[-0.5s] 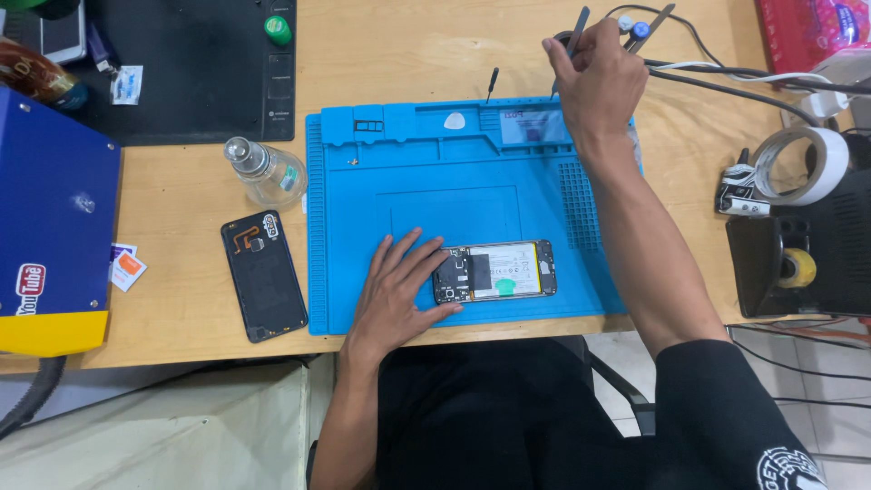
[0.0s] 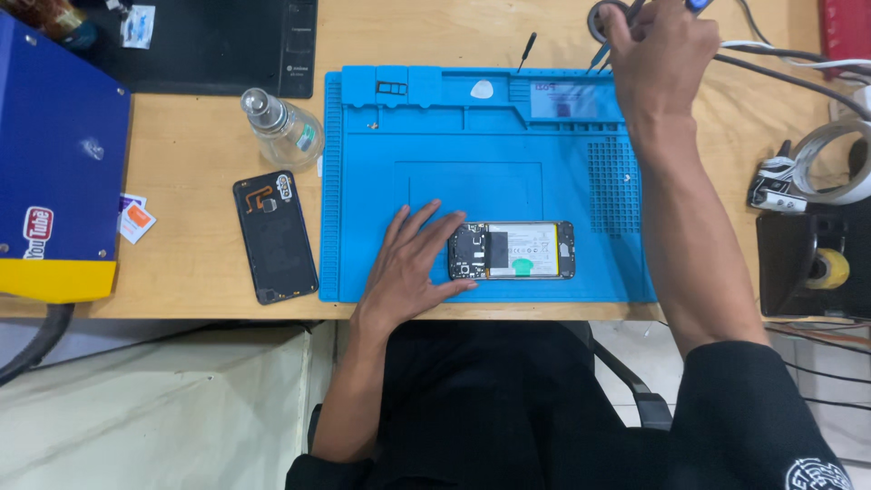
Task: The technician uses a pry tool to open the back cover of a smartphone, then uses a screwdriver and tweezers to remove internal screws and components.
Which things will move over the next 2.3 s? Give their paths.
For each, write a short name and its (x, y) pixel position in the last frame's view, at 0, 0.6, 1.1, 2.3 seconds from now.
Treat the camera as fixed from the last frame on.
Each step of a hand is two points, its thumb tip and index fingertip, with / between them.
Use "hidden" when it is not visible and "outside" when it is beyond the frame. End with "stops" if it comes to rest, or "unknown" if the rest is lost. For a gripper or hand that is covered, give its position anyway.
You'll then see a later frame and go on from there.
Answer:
left hand: (476, 292)/(465, 224) (477, 293)/(464, 224) (476, 294)/(463, 225) (303, 476)/(314, 466)
right hand: (609, 11)/(641, 25) (603, 73)/(676, 8) (619, 74)/(702, 24) (485, 255)/(494, 220)

